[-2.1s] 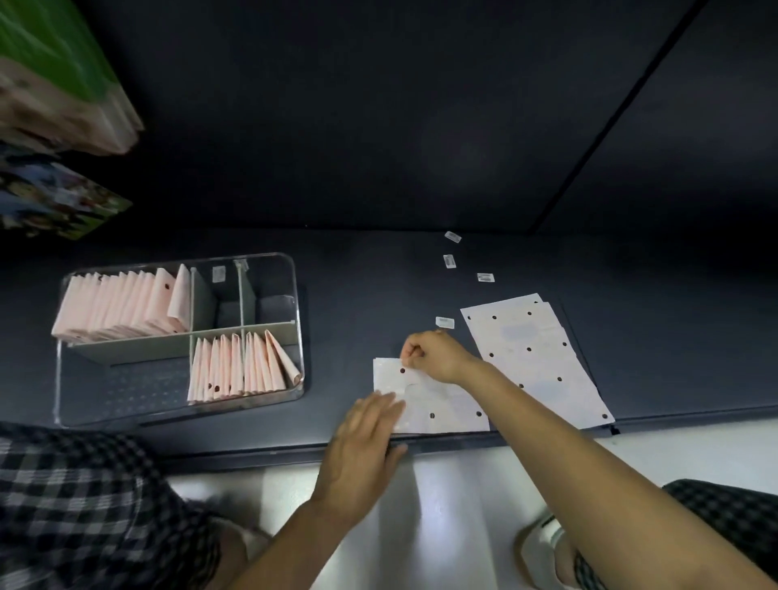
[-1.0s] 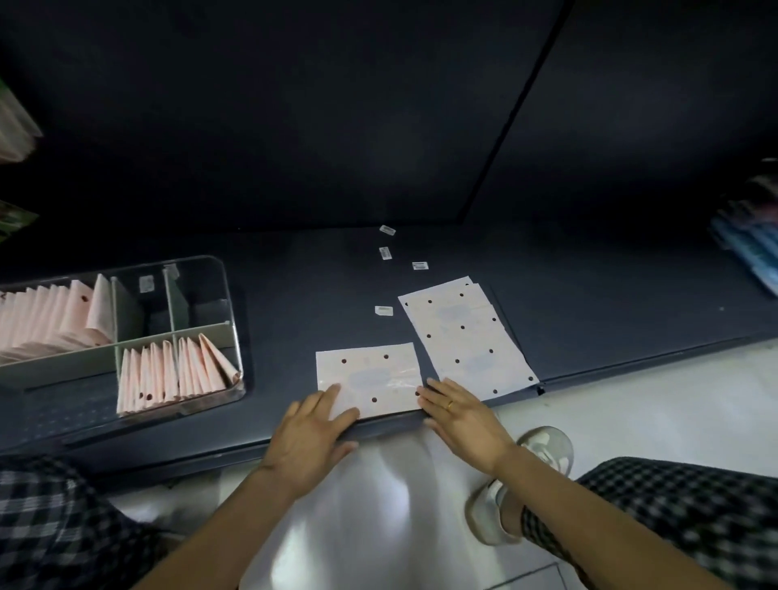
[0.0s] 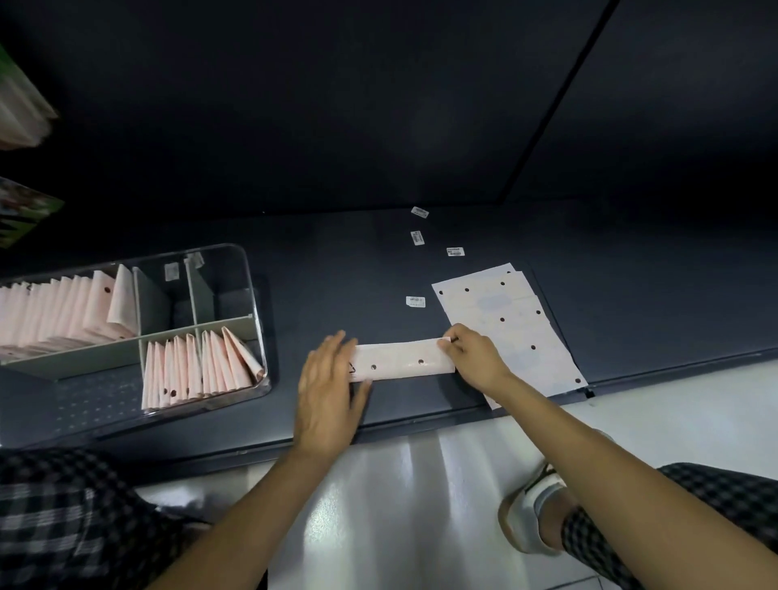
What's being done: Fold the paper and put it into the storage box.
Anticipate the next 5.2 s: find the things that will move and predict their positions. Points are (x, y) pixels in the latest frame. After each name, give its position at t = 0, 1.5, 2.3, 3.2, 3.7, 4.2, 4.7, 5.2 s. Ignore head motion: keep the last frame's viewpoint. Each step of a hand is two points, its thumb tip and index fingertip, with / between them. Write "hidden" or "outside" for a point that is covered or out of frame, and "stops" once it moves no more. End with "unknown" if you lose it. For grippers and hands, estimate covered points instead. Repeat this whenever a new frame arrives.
pink dotted paper bag: (400, 360) (390, 360) (400, 369) (396, 384) (396, 390) (361, 362) (247, 343) (227, 341)
left hand: (365, 379)/(352, 341) (404, 405)/(396, 366) (377, 379)/(376, 384) (425, 448)/(415, 381) (361, 462)/(382, 403) (263, 390)/(250, 360) (251, 415)/(240, 378) (227, 389)/(220, 361)
right hand: (442, 338)/(444, 346) (445, 387)/(440, 382) (413, 377)/(414, 389) (383, 361)/(369, 355) (399, 375)/(393, 361) (371, 360)/(382, 360) (265, 340)/(271, 343) (241, 338)/(253, 327)

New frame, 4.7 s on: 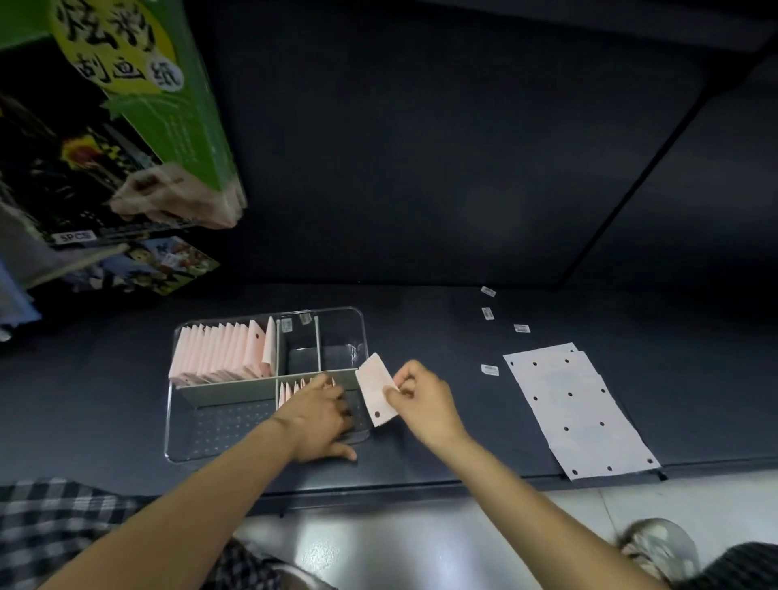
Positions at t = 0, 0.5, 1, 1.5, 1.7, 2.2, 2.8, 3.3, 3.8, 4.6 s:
pink dotted paper bag: (378, 389) (348, 388) (358, 409) hidden hidden hidden hidden hidden hidden hidden
pink dotted paper bag: (577, 409) (577, 409) (577, 409) (575, 404) (578, 405) (501, 434) (482, 436) stops
left hand: (362, 456)/(345, 423) (346, 429)/(338, 404) (351, 426)/(340, 399) (444, 464)/(433, 448) (437, 485)/(439, 453) (471, 474)/(467, 456) (452, 434)/(446, 400) (471, 507)/(481, 455) (442, 507)/(448, 468) (439, 469)/(436, 460)
right hand: (387, 389)/(396, 391) (358, 386)/(366, 377) (377, 405)/(372, 399) (572, 473)/(572, 464) (583, 459)/(576, 469) (478, 447)/(476, 457) (506, 421)/(517, 431) (512, 422)/(522, 406) (521, 499)/(513, 477) (526, 490)/(528, 493)

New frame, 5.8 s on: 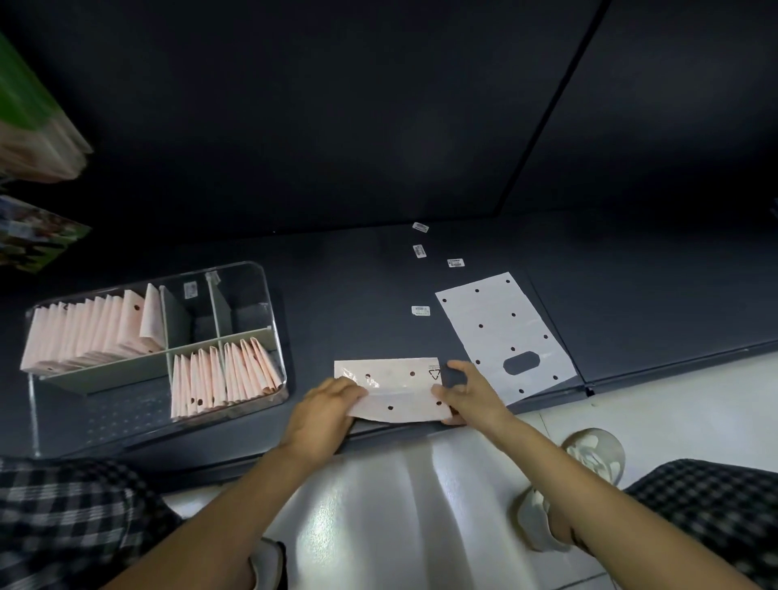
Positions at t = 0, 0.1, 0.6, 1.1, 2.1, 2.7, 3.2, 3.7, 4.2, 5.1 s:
pink dotted paper bag: (391, 388) (391, 382) (393, 374) (389, 375) (396, 379) (394, 373) (394, 383) (395, 394) (381, 374) (256, 340)
left hand: (352, 408)/(368, 383) (355, 392)/(364, 385) (348, 385)/(350, 346) (397, 424)/(391, 377) (381, 408)/(381, 408) (409, 429)/(396, 376) (417, 449)/(414, 390) (354, 458)/(367, 405) (290, 421)/(283, 377) (270, 391)/(258, 366)
right hand: (432, 387)/(444, 365) (429, 390)/(441, 357) (436, 374)/(449, 385) (427, 374)/(432, 347) (408, 411)/(403, 391) (402, 378)/(413, 387) (392, 369)/(369, 363) (391, 382)/(390, 374) (386, 375)/(383, 368) (269, 349)/(271, 343)

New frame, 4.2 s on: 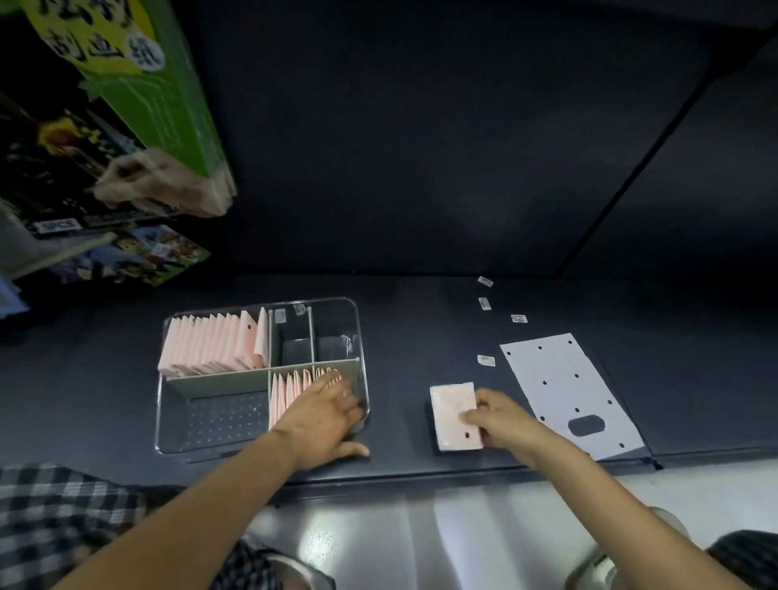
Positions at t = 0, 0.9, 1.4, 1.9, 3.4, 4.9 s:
pink dotted paper bag: (456, 416) (346, 369) (345, 379) (345, 402) hidden hidden
pink dotted paper bag: (569, 395) (569, 395) (569, 395) (569, 395) (487, 424) (479, 409)
left hand: (374, 449)/(361, 407) (360, 418)/(346, 393) (345, 402)/(344, 369) (349, 415)/(355, 371) (452, 421)/(455, 424) (468, 424)/(455, 380)
right hand: (461, 418)/(458, 411) (358, 379)/(357, 373) (359, 392)/(359, 393) (353, 395)/(346, 407) (525, 440)/(506, 427) (526, 431)/(518, 427)

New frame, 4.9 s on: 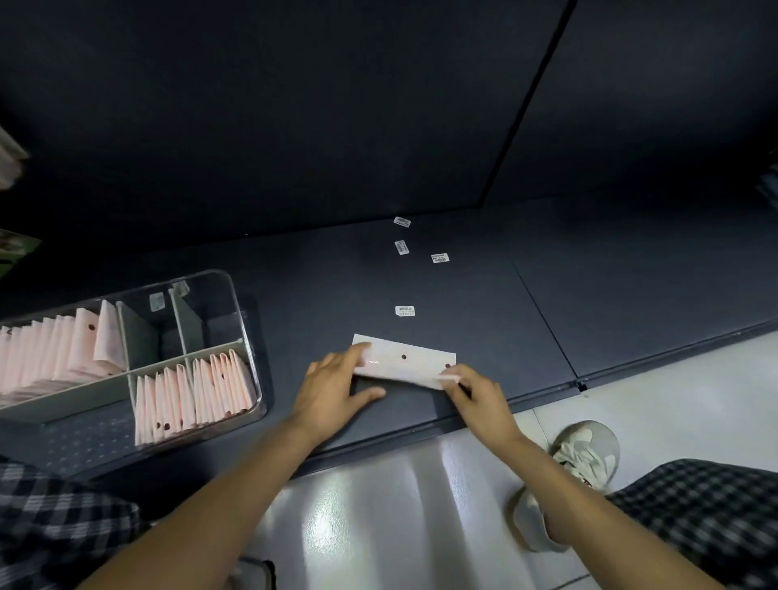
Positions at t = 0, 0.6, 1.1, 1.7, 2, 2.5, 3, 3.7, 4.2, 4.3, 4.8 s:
pink dotted paper bag: (405, 362) (405, 360) (403, 360) (390, 360) (388, 388) (381, 371) (379, 370) (378, 379) (382, 389) (376, 377) (265, 367)
left hand: (383, 386)/(368, 340) (412, 403)/(414, 357) (412, 408)/(417, 362) (389, 416)/(388, 390) (372, 419)/(387, 401) (364, 386)/(362, 389) (405, 434)/(387, 374) (402, 459)/(402, 392) (316, 440)/(311, 413) (275, 412)/(267, 389) (255, 435)/(245, 396)
right hand: (447, 381)/(440, 378) (452, 356)/(453, 361) (442, 361)/(439, 343) (416, 394)/(424, 398) (400, 429)/(394, 396) (391, 370)/(406, 387) (390, 368)/(404, 382) (376, 358)/(354, 353) (381, 379)/(382, 372) (379, 370)/(378, 366) (274, 371)/(286, 361)

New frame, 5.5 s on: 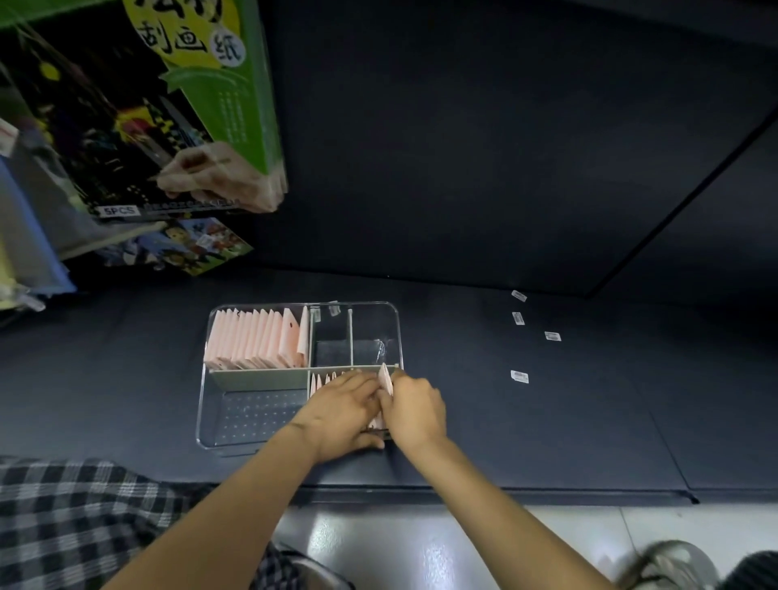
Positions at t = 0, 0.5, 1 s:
pink dotted paper bag: (385, 382) (390, 400) hidden
clear divided storage box: (301, 373) (301, 373) (358, 371)
left hand: (388, 436)/(384, 386) (377, 414)/(369, 384) (409, 410)/(399, 388)
right hand: (384, 384)/(395, 385) (392, 382)/(412, 389) (459, 390)/(462, 403)

